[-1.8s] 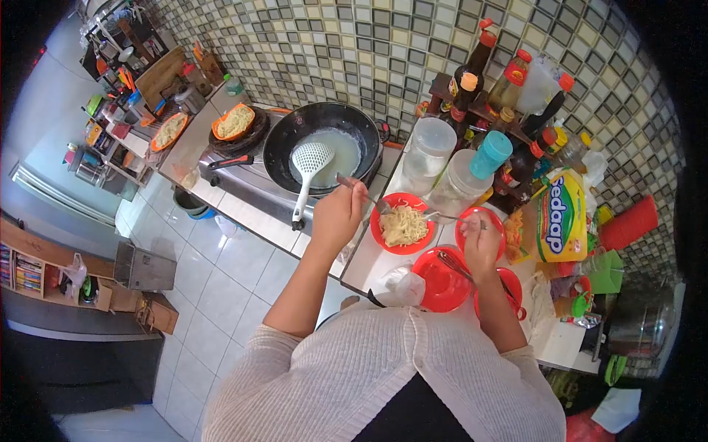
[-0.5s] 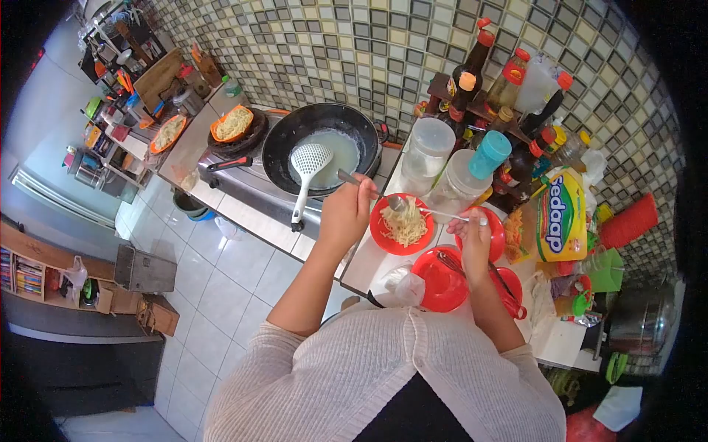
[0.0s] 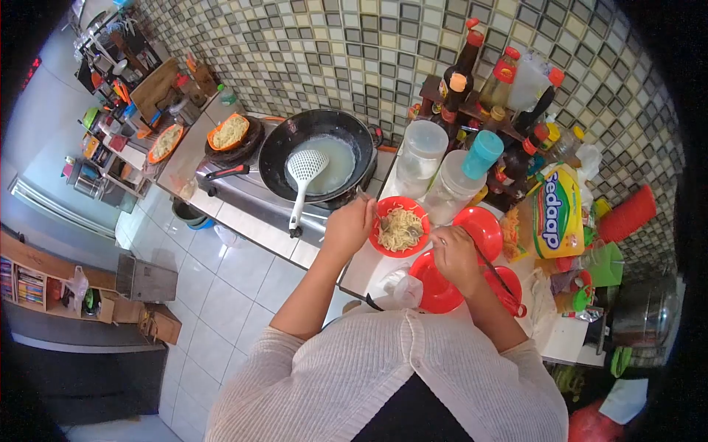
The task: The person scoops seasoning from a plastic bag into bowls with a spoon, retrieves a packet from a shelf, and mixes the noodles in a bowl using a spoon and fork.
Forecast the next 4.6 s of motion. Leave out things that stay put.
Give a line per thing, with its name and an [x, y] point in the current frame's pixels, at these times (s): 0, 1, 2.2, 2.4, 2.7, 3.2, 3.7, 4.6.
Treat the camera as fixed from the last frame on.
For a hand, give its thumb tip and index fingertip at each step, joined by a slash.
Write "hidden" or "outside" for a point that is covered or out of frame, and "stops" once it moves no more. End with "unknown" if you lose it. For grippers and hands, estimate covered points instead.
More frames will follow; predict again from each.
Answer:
metal spoon: [374, 211] [360, 207] [368, 214] [378, 218] [388, 219] [376, 217] [384, 218] [373, 217]
metal spoon: [429, 235] [442, 219] [432, 226] [422, 232] [419, 229] [412, 227] [408, 231] [428, 228]
left hand: [372, 203]/[368, 205] [352, 197]/[352, 203] [366, 207]/[360, 208] [378, 207]/[372, 209] [389, 215]/[379, 220] [378, 211]/[369, 210] [386, 212]/[378, 209] [368, 212]/[360, 217]
right hand: [435, 239]/[434, 236] [464, 219]/[458, 223] [440, 227]/[441, 226] [430, 228]/[432, 227] [429, 225]/[430, 222] [434, 219]/[428, 226] [419, 230]/[417, 235] [448, 220]/[441, 229]

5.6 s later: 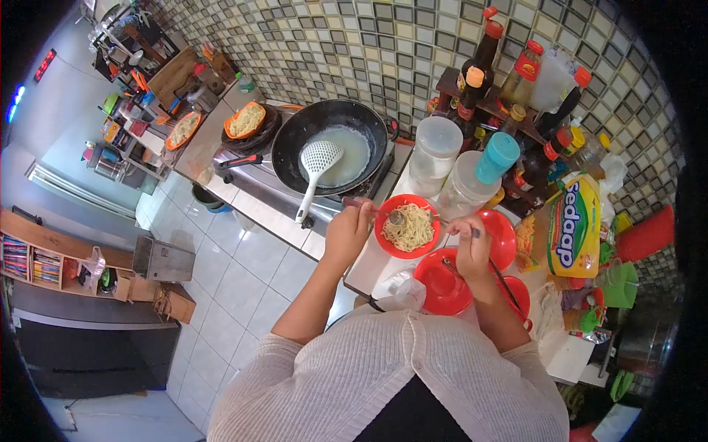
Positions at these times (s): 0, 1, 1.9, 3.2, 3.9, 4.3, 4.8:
metal spoon: [376, 210] [371, 206] [362, 210] [357, 213] [370, 223] stops
metal spoon: [448, 223] [449, 224] [447, 232] [417, 244] [429, 224] stops
left hand: [366, 205]/[369, 213] [350, 201]/[362, 205] [341, 205]/[354, 208] [335, 209]/[351, 212] [357, 215]/[364, 222] stops
right hand: [464, 223]/[455, 228] [467, 236]/[461, 235] [456, 245]/[454, 241] [420, 267]/[418, 261] [461, 217]/[450, 221] [457, 218]/[447, 222] [452, 218]/[443, 223]

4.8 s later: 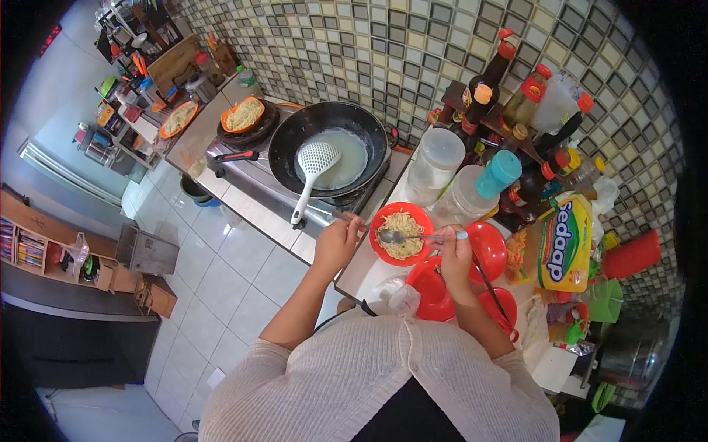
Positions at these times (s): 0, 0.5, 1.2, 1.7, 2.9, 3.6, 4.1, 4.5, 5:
metal spoon: [368, 229] [364, 229] [365, 214] [381, 218] [370, 222] [382, 219] [373, 220] [378, 222] [379, 215]
metal spoon: [424, 236] [429, 232] [441, 238] [438, 233] [439, 229] [408, 266] [420, 248] [427, 240] [406, 264]
left hand: [356, 219]/[360, 226] [352, 221]/[356, 228] [357, 207]/[360, 219] [383, 214]/[378, 217] [367, 213]/[361, 221] [380, 213]/[375, 221] [365, 209]/[365, 216] [378, 217]/[370, 221] [379, 212]/[377, 216]
right hand: [450, 229]/[440, 233] [450, 226]/[442, 228] [457, 237]/[456, 235] [458, 230]/[450, 229] [452, 237]/[447, 232] [415, 285]/[413, 279] [433, 260]/[431, 252] [444, 238]/[440, 234] [412, 276]/[408, 268]

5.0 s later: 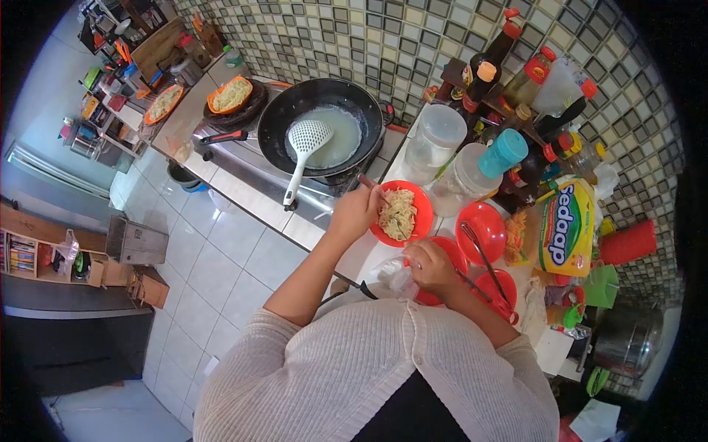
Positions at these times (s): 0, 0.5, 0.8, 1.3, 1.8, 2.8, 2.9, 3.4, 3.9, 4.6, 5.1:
metal spoon: [377, 194] [381, 209] [382, 211] [368, 206] [364, 207] [383, 196] [380, 196] [384, 199] [384, 197] [363, 197] [369, 198]
metal spoon: [407, 245] [424, 203] [431, 222] [421, 242] [432, 227] [432, 221] [437, 223] [437, 223] [435, 229] [434, 227] [422, 248]
left hand: [378, 191]/[375, 195] [380, 206]/[368, 212] [383, 207]/[373, 210] [363, 199]/[357, 206] [363, 189]/[356, 197] [379, 190]/[374, 197] [375, 190]/[369, 196] [381, 193]/[375, 195] [379, 191]/[371, 193] [354, 188]/[357, 196] [360, 196]/[365, 202]
right hand: [413, 257]/[409, 250] [439, 205]/[435, 202] [445, 226]/[441, 222] [425, 271]/[422, 263] [449, 227]/[447, 222] [452, 229]/[445, 224] [460, 231]/[455, 225] [455, 224]/[452, 217] [452, 237]/[447, 231] [453, 231]/[450, 222] [424, 269]/[423, 253]

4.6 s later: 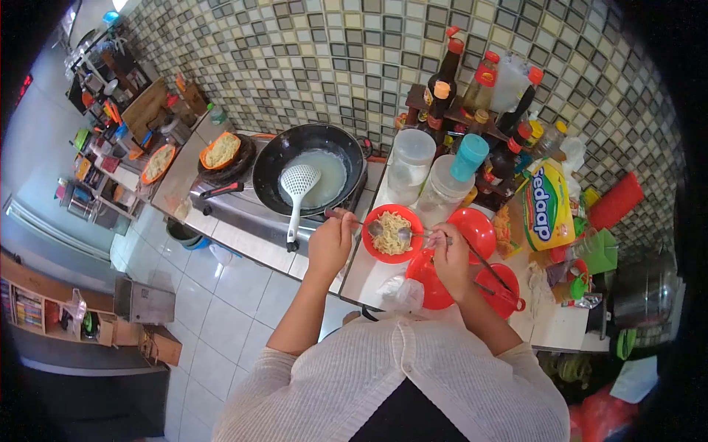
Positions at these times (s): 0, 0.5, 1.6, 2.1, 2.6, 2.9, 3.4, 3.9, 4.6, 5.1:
metal spoon: [356, 221] [361, 223] [450, 253] [454, 267] [400, 246] [390, 246] [384, 246] [376, 252] stops
metal spoon: [423, 235] [415, 257] [494, 271] [503, 270] [487, 268] [486, 269] [469, 265] [435, 241] [425, 241] [424, 242]
left hand: [347, 215]/[350, 222] [354, 221]/[359, 227] [446, 256]/[444, 258] [458, 271]/[458, 266] [381, 248]/[385, 247] [378, 248]/[377, 245] [369, 254]/[365, 250] [359, 262]/[361, 259] [353, 265]/[355, 274] [351, 262]/[349, 276]
right hand: [440, 234]/[436, 228] [422, 274]/[418, 260] [516, 281]/[509, 279] [528, 279]/[520, 279] [525, 267]/[512, 274] [525, 268]/[512, 274] [515, 263]/[502, 269] [476, 239]/[464, 243] [446, 258]/[451, 250] [484, 269]/[486, 265]

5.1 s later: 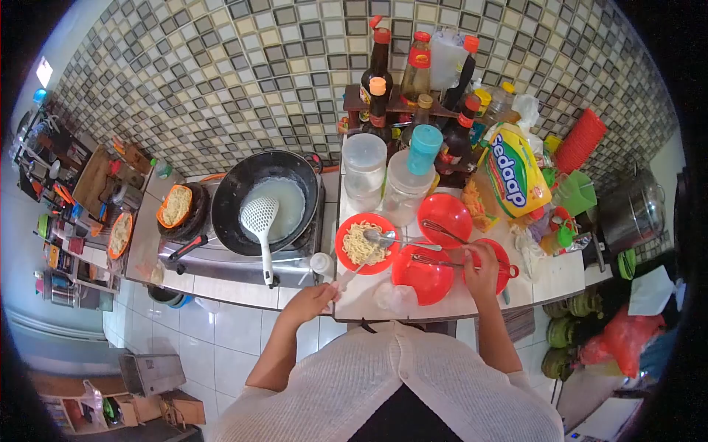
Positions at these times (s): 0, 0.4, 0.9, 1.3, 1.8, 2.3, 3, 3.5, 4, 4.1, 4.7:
left hand: [334, 286]/[337, 298] [348, 298]/[338, 309] [380, 341]/[375, 346] [352, 373]/[338, 369] [244, 428]/[236, 421] [201, 393]/[199, 385] [148, 308]/[151, 304] [109, 275]/[112, 273] [113, 269]/[113, 278] [114, 259]/[115, 270] [141, 248]/[149, 257]
right hand: [468, 253]/[469, 248] [498, 259]/[500, 255] [497, 273]/[507, 276] [475, 281]/[472, 285] [303, 362]/[298, 360] [239, 345]/[239, 341] [147, 276]/[149, 273] [129, 271]/[132, 269] [128, 269]/[130, 269] [132, 270]/[134, 270] [182, 314]/[189, 318]

